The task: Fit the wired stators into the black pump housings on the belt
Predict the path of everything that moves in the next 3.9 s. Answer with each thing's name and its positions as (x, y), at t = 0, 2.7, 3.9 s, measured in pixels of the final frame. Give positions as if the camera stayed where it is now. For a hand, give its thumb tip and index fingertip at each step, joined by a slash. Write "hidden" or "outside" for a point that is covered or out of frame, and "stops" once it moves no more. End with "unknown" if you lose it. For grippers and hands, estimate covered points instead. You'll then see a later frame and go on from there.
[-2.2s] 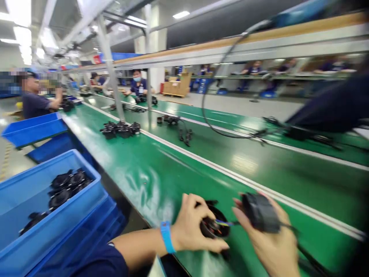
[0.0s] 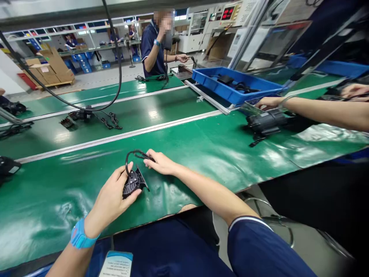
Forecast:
black pump housing: (136, 183) (218, 117) (218, 117)
wired stator with cap and cord: (132, 182) (223, 109) (223, 109)
left hand: (138, 187)/(133, 162) (155, 199)/(159, 178) (153, 114)/(150, 116)
right hand: (142, 161)/(145, 160) (220, 126)/(216, 131) (186, 152)/(188, 157)

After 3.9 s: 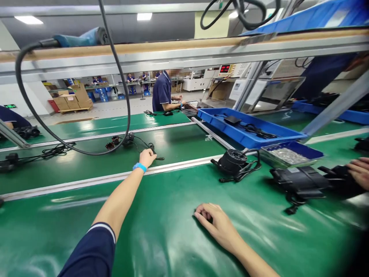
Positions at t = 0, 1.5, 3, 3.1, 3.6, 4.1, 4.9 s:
wired stator with cap and cord: (111, 145) (139, 161) (149, 159) (146, 161) (119, 239) (118, 243) (117, 244)
wired stator with cap and cord: (116, 140) (147, 153) (152, 154) (149, 156) (125, 213) (121, 218) (122, 216)
left hand: (156, 153)/(153, 154) (148, 154)/(151, 149) (151, 168)/(146, 165) (148, 171)/(142, 169) (125, 252)/(114, 248) (125, 258)/(118, 246) (120, 226)/(131, 225)
right hand: (195, 213)/(198, 218) (216, 199)/(208, 197) (237, 224)/(239, 223) (240, 223)/(243, 223) (236, 218)/(241, 217) unknown

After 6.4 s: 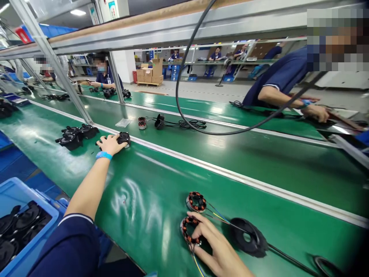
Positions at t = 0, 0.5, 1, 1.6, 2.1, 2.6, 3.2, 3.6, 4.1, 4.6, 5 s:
wired stator with cap and cord: (191, 230) (192, 236) (195, 240) (221, 256) (210, 247) (198, 230) (204, 262) (199, 246) (180, 216) (198, 263) (198, 267)
black pump housing: (122, 140) (132, 152) (153, 177) (218, 253) (209, 252) (206, 246) (210, 276) (211, 273) outside outside outside
black pump housing: (105, 144) (112, 151) stops
left hand: (127, 144)/(118, 138) (157, 154)/(154, 148) (145, 155)/(142, 158) (186, 229)/(185, 226) (183, 228)/(183, 226) (190, 273)/(192, 265) outside outside/(192, 223) (200, 236)/(185, 233) outside/(194, 267) outside
right hand: (194, 244)/(195, 242) (196, 261)/(194, 216) (194, 260)/(189, 222) outside/(225, 235) (203, 271)/(207, 227) (189, 253)/(196, 218) outside/(204, 248) (196, 271)/(200, 234) outside/(191, 267) (224, 254)/(245, 221) outside/(203, 224)

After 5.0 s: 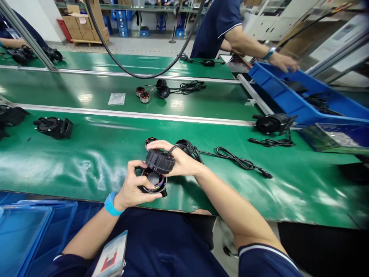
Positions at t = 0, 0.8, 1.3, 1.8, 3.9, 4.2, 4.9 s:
wired stator with cap and cord: (153, 178) (153, 170) (155, 173) (182, 191) hidden (351, 156) (356, 156)
black pump housing: (153, 182) (150, 180) (159, 175) (180, 190) hidden (325, 162) (330, 161)
wired stator with cap and cord: (145, 97) (145, 97) (145, 97) (145, 97) (124, 136) stops
wired stator with cap and cord: (140, 92) (140, 92) (140, 92) (140, 92) (119, 126) (121, 124) (117, 126)
left hand: (158, 193)/(151, 187) (139, 181)/(142, 177) (162, 180)/(165, 150) (166, 201)/(172, 160) (129, 132)/(126, 130) (168, 124)/(163, 108) (198, 108)/(192, 106)
right hand: (158, 176)/(149, 149) (159, 188)/(145, 155) (159, 203)/(147, 153) (189, 201)/(190, 161) unknown

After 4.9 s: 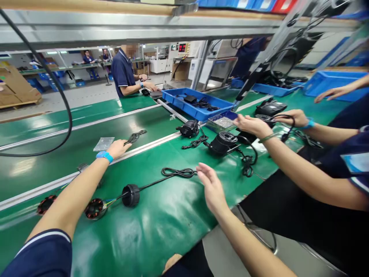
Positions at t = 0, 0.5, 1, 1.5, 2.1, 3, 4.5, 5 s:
wired stator with cap and cord: (95, 209) (97, 208) (104, 207) (111, 208) (106, 220) (105, 232) (108, 214) (88, 221)
black pump housing: outside outside outside outside outside (64, 271) (77, 250) outside
left hand: (131, 144)/(128, 143) (91, 217)/(88, 207) outside outside outside (94, 205)/(99, 214) (113, 228)/(85, 210) (96, 231)/(83, 231)
right hand: (198, 173)/(198, 167) (126, 215)/(120, 197) (113, 218)/(106, 210) (108, 218)/(100, 204) (100, 243)/(89, 218) (101, 265)/(83, 239) (106, 231)/(99, 209) outside

